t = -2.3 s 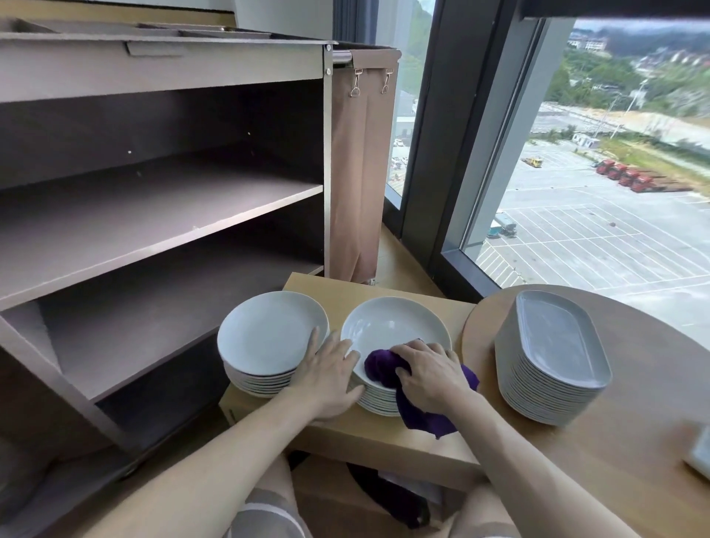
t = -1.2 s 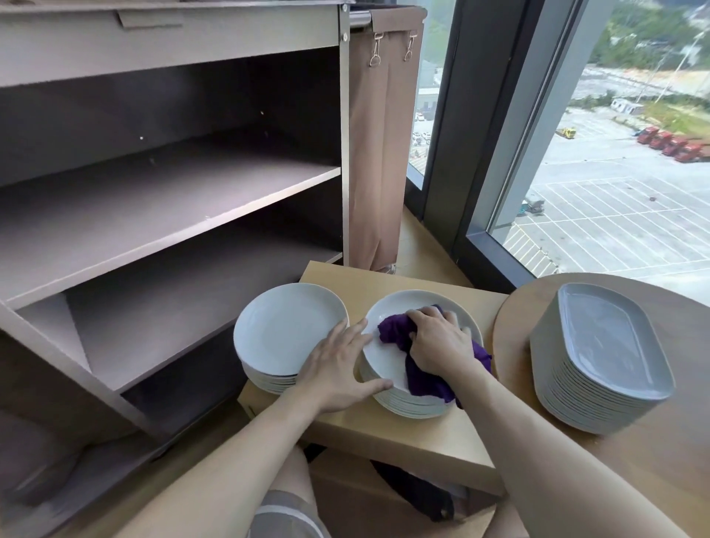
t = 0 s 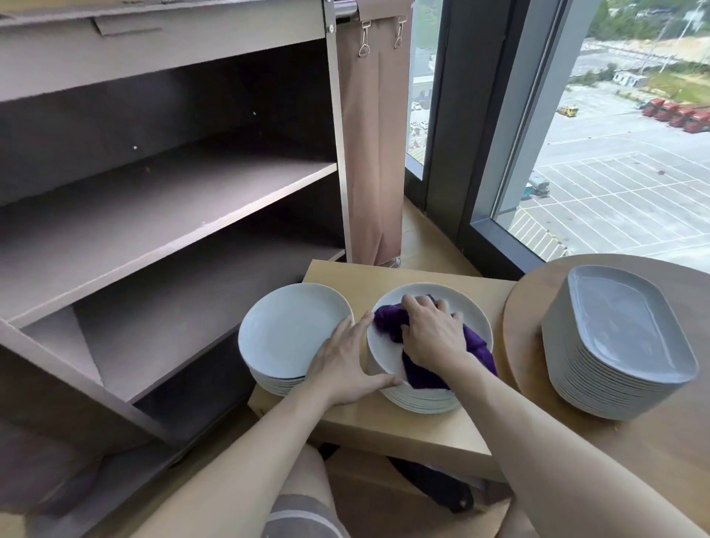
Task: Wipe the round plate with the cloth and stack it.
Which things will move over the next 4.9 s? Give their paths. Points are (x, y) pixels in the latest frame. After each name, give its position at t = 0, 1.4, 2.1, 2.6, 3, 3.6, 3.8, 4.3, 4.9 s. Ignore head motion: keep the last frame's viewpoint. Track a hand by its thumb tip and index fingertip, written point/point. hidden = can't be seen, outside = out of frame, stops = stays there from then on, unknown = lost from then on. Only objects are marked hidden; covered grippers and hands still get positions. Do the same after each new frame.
purple cloth: (424, 344) (425, 349) (452, 372) (424, 376) (429, 346) (447, 382) (437, 387) (420, 362) (451, 359)
left hand: (403, 380)/(370, 307) (403, 380)/(372, 306) (401, 378)/(380, 329) (403, 377)/(378, 316) (401, 377)/(383, 327) (401, 378)/(381, 331) (401, 377)/(380, 318) (403, 376)/(381, 315) (400, 377)/(381, 332)
right hand: (408, 323)/(405, 309) (401, 324)/(402, 314) (440, 350)/(431, 332) (400, 344)/(397, 334) (409, 313)/(410, 306) (432, 354)/(424, 344) (413, 356)/(406, 347) (403, 328)/(402, 323) (439, 322)/(438, 315)

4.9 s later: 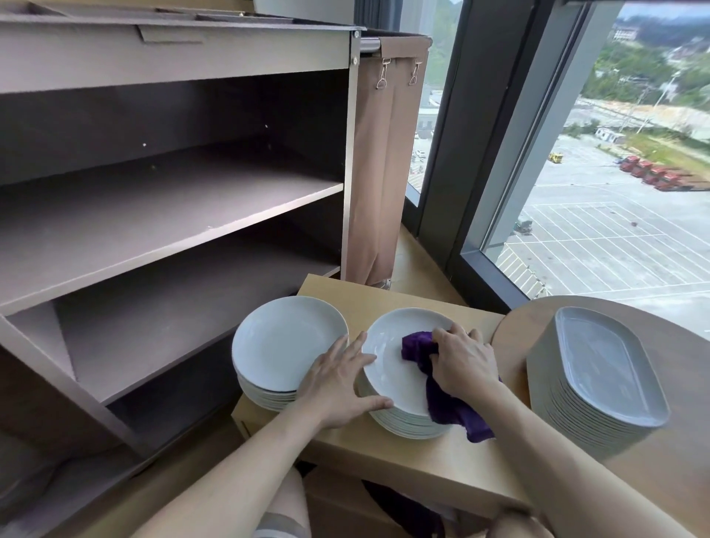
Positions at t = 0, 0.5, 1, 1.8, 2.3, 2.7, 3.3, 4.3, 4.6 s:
purple cloth: (442, 386) (417, 415) (416, 411) (443, 404) (457, 401) (456, 406) (449, 382) (410, 378) (406, 383)
round white plate: (418, 359) (418, 359) (418, 359) (418, 359) (423, 361) (423, 358) (396, 329) (257, 331) (268, 339)
left hand: (392, 399)/(376, 353) (392, 398)/(374, 352) (392, 402)/(377, 355) (377, 392)/(382, 393) (358, 411)/(384, 409) (348, 407)/(369, 405) (352, 328)/(351, 349) (228, 384)/(242, 384) (244, 378)/(255, 381)
right hand: (433, 348)/(432, 341) (401, 383)/(396, 371) (402, 386)/(401, 362) (444, 392)/(445, 364) (460, 390)/(461, 360) (459, 393)/(461, 363) (452, 367)/(455, 337) (416, 362)/(420, 337) (410, 365)/(413, 340)

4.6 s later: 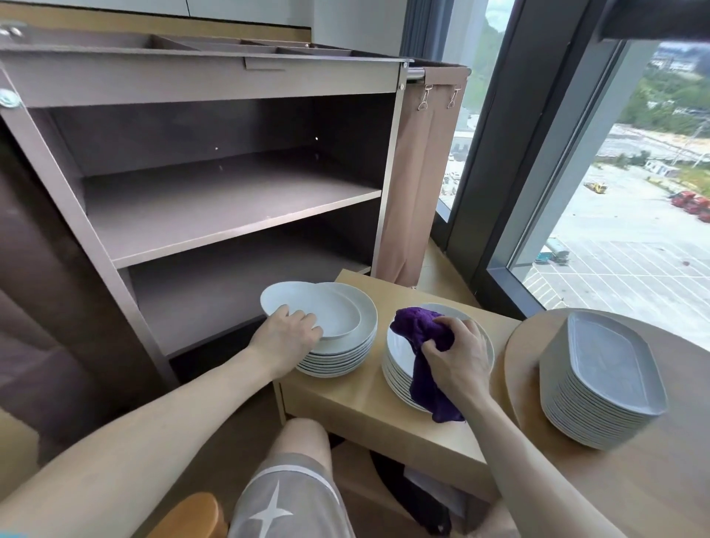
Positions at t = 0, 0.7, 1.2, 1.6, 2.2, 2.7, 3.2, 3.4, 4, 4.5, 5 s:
purple cloth: (425, 355) (443, 367) (450, 372) (449, 383) (432, 379) (437, 363) (457, 376) (454, 376) (426, 360) (445, 346) (440, 385)
round white plate: (311, 310) (315, 313) (327, 315) stops
left hand: (290, 336)/(298, 341) (305, 344)/(309, 351) (327, 347)/(333, 349) (399, 359)/(397, 326) (420, 384)/(409, 328) (423, 379)/(403, 321) (422, 378)/(406, 318) (419, 376)/(399, 310) stops
right hand: (430, 339)/(434, 320) (448, 355)/(452, 334) (453, 358)/(457, 340) (448, 360)/(445, 346) (426, 356)/(418, 344) (426, 335)/(424, 325) (454, 353)/(447, 339) (450, 358)/(442, 343) (413, 339)/(411, 328) (438, 334)/(438, 322) (432, 362)/(432, 354)

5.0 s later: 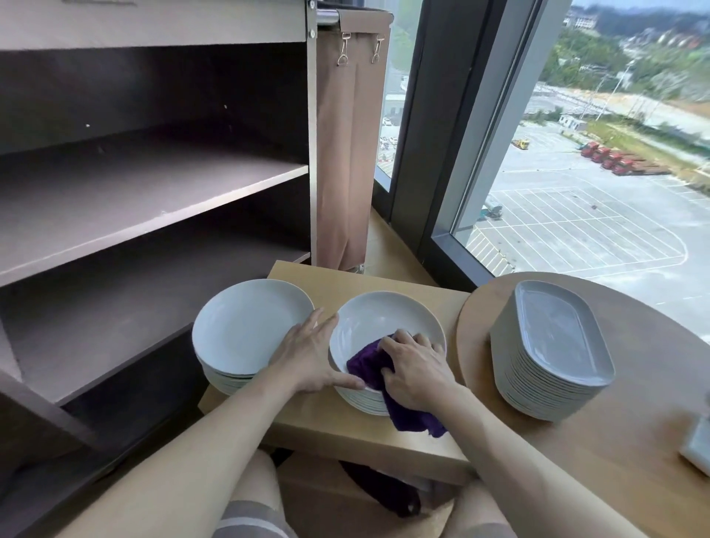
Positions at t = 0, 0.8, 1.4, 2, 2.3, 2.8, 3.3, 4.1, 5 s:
purple cloth: (393, 386) (383, 346) (400, 383) (377, 372) (378, 355) (403, 359) (382, 386) (382, 346) (390, 399)
right hand: (382, 363)/(381, 352) (356, 320)/(366, 313) (380, 348)/(387, 338) (350, 340)/(355, 328) (352, 324)/(362, 319) (386, 323)/(395, 317) (357, 358)/(361, 342) (362, 315)/(378, 304) (373, 371)/(371, 356)

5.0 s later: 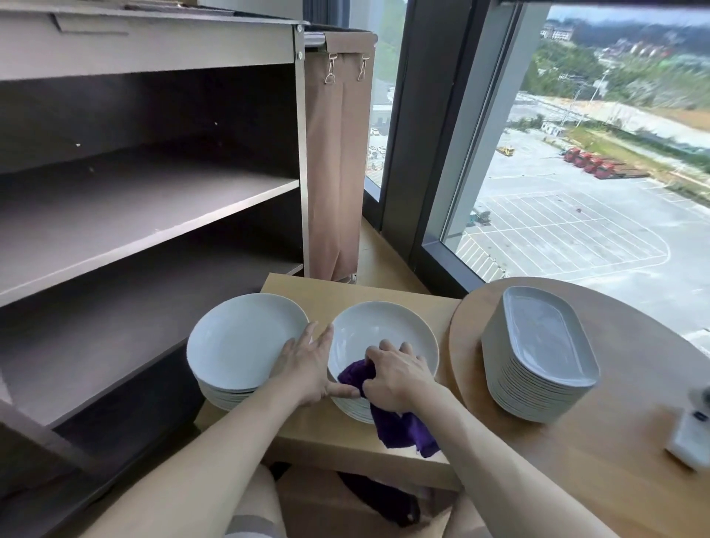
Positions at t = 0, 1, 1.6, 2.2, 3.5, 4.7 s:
purple cloth: (386, 408) (402, 413) (413, 416) (411, 398) (380, 387) (386, 409)
round white plate: (383, 348) (383, 348) (383, 350) (380, 336) (236, 335) (249, 336)
left hand: (360, 393)/(329, 320) (332, 385)/(340, 366) (324, 368)/(323, 377) (334, 345)/(332, 352) (204, 376)/(188, 376) (263, 382)/(249, 355)
right hand: (368, 381)/(367, 366) (389, 385)/(396, 368) (405, 392)/(406, 366) (407, 381)/(411, 355) (378, 378)/(383, 350) (371, 388)/(378, 361)

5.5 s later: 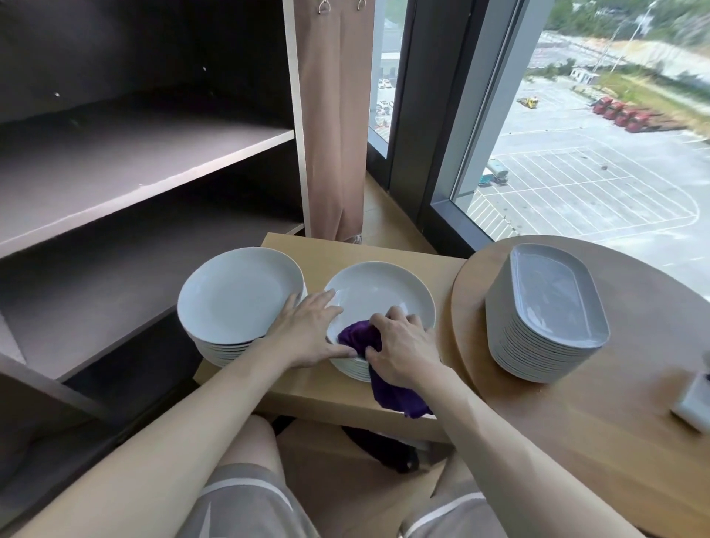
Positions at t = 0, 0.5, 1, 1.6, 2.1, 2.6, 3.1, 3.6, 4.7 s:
purple cloth: (379, 366) (369, 345) (385, 325) (383, 364) (371, 346) (373, 324) (394, 352) (378, 361) (400, 339)
left hand: (357, 348)/(343, 302) (355, 346)/(342, 286) (356, 346)/(340, 308) (356, 346)/(340, 313) (354, 343)/(341, 294) (357, 346)/(344, 304) (355, 347)/(342, 311) stops
right hand: (365, 341)/(372, 328) (347, 319)/(348, 307) (377, 291)/(384, 284) (365, 338)/(363, 326) (346, 318)/(351, 310) (356, 292)/(368, 286) (384, 323)/(389, 316) (360, 331)/(362, 325) (384, 308)/(391, 298)

